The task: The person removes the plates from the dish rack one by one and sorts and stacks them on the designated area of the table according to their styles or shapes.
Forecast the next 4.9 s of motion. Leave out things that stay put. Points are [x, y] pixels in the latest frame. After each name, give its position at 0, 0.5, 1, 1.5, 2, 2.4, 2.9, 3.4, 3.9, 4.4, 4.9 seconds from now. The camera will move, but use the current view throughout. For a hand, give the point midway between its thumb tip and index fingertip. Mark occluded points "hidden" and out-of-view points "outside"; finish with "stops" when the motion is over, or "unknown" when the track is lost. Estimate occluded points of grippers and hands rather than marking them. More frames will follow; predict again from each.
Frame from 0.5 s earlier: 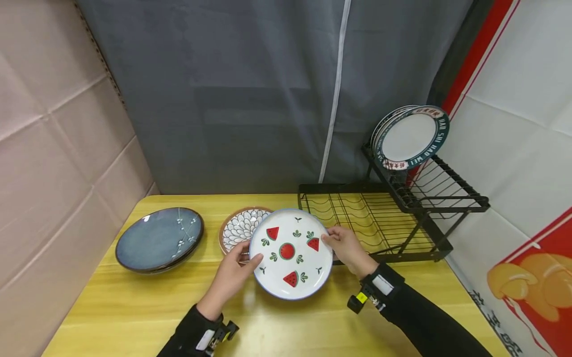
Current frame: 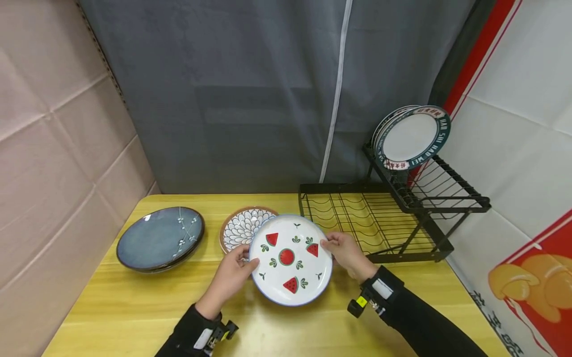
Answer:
white plate with watermelon pattern: [290, 260] [289, 260] [277, 248] [256, 238] [250, 235] stops
left hand: [259, 257] [257, 259] [245, 253] [229, 251] [226, 250] [227, 249] [219, 248] [217, 248] [220, 250] stops

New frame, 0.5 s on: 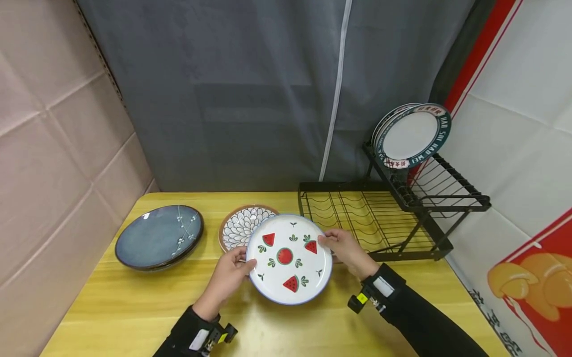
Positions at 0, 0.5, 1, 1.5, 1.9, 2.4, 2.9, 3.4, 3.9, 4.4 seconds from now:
white plate with watermelon pattern: [289, 259] [277, 246] [255, 236] [249, 234] stops
left hand: [256, 258] [244, 252] [228, 249] [225, 248] [226, 247] [218, 247] [217, 246] [219, 249] stops

